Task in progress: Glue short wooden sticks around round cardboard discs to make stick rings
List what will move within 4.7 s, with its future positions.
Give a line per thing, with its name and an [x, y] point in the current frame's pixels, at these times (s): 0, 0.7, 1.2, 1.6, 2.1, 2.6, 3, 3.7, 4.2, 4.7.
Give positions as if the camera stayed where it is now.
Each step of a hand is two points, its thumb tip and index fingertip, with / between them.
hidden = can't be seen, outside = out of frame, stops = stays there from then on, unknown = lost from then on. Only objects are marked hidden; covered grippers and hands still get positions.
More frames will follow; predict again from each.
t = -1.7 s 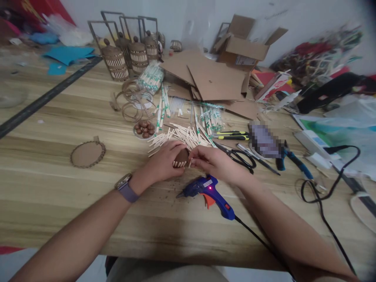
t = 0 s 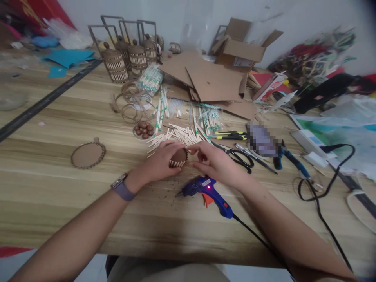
blue hot glue gun: [206, 188] [208, 186] [220, 167] [221, 169] [216, 173] [213, 174] [213, 174] [212, 175] [211, 176] [214, 183]
left hand: [178, 167]/[187, 147] [180, 168]/[182, 135] [181, 167]/[181, 135] [179, 166]/[181, 141] stops
right hand: [191, 162]/[188, 155] [219, 201]/[220, 196] [212, 182]/[215, 180] [211, 179]/[211, 179] [206, 179]/[202, 179] [203, 180]/[200, 179] [203, 179]/[200, 178] [202, 179]/[199, 178] [202, 180]/[200, 179] [208, 193]/[207, 192]

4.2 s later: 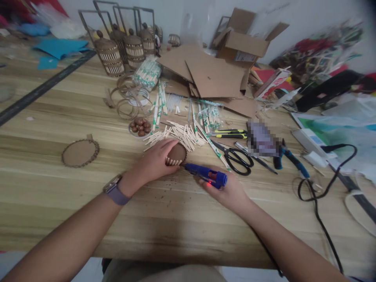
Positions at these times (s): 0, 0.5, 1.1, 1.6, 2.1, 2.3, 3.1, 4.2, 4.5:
blue hot glue gun: [210, 175] [212, 184] [201, 187] stops
short wooden stick: hidden hidden hidden [206, 146] [190, 157] [188, 160] [182, 161] stops
right hand: [200, 180]/[198, 179] [206, 194]/[205, 192] [201, 146]/[200, 147] [210, 151]/[203, 149] [191, 158]/[193, 162] [188, 162]/[189, 165] [183, 162]/[183, 167] [181, 163]/[179, 164] [182, 162]/[183, 162]

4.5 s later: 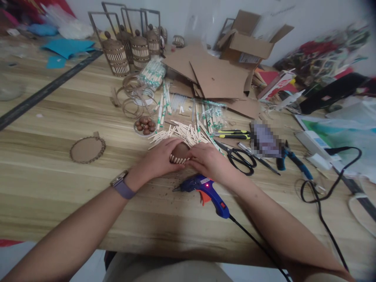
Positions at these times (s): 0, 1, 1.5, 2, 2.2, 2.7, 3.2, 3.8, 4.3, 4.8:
blue hot glue gun: [204, 186] [204, 186] [203, 183] [227, 158] [223, 166] [216, 173] [214, 174] stops
left hand: [183, 166]/[185, 142] [182, 168]/[183, 133] [181, 165]/[184, 129] stops
right hand: [186, 161]/[186, 161] [190, 161]/[194, 158] [213, 200]/[214, 194] [215, 174]/[214, 172] [208, 177]/[209, 176] [206, 180]/[204, 179] [205, 179]/[203, 179] stops

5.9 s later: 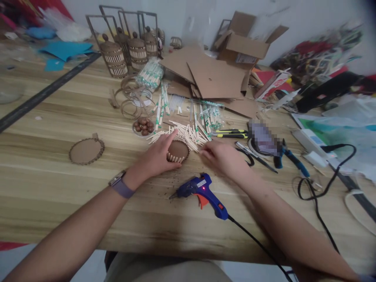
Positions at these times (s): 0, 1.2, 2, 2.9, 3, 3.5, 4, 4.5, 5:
blue hot glue gun: [201, 188] [201, 188] [201, 188] [200, 188] [202, 187] [219, 155] [217, 172] [213, 173] [212, 173]
short wooden stick: [200, 152] [185, 160] [183, 160] hidden hidden hidden hidden hidden hidden
right hand: [202, 156]/[205, 160] [186, 160]/[186, 162] [186, 160]/[183, 162] [209, 203]/[212, 199] [213, 202]/[217, 198] [212, 173]/[211, 169] [205, 177]/[202, 175] [202, 178]/[200, 177] [201, 178]/[200, 178]

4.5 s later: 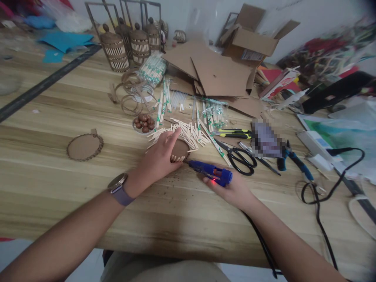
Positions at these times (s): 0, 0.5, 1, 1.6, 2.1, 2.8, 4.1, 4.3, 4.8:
blue hot glue gun: [214, 173] [214, 173] [214, 174] [221, 169] [207, 186] stops
short wooden stick: hidden hidden hidden hidden hidden [194, 154] [184, 159] [184, 159] hidden
right hand: [203, 178]/[200, 177] [202, 178]/[201, 177] [202, 177]/[202, 178] [211, 174]/[211, 180] [207, 179]/[216, 179] [194, 154]/[191, 155] [188, 159]/[187, 163] [188, 159]/[187, 162] [191, 160]/[194, 157]

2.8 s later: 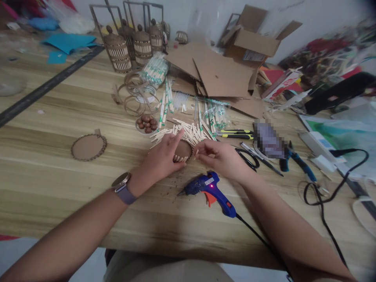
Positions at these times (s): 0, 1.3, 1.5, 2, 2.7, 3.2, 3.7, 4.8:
blue hot glue gun: [209, 186] [209, 186] [209, 186] [209, 186] [209, 183] [234, 153] [224, 166] [217, 170]
short wooden stick: [196, 154] [186, 159] [186, 159] hidden hidden hidden hidden hidden
right hand: [197, 155]/[194, 155] [191, 160]/[189, 163] [191, 160]/[189, 163] [194, 161]/[196, 157] [218, 198]/[225, 194] [228, 176]/[223, 167] [212, 173]/[216, 179] [207, 174]/[202, 171]

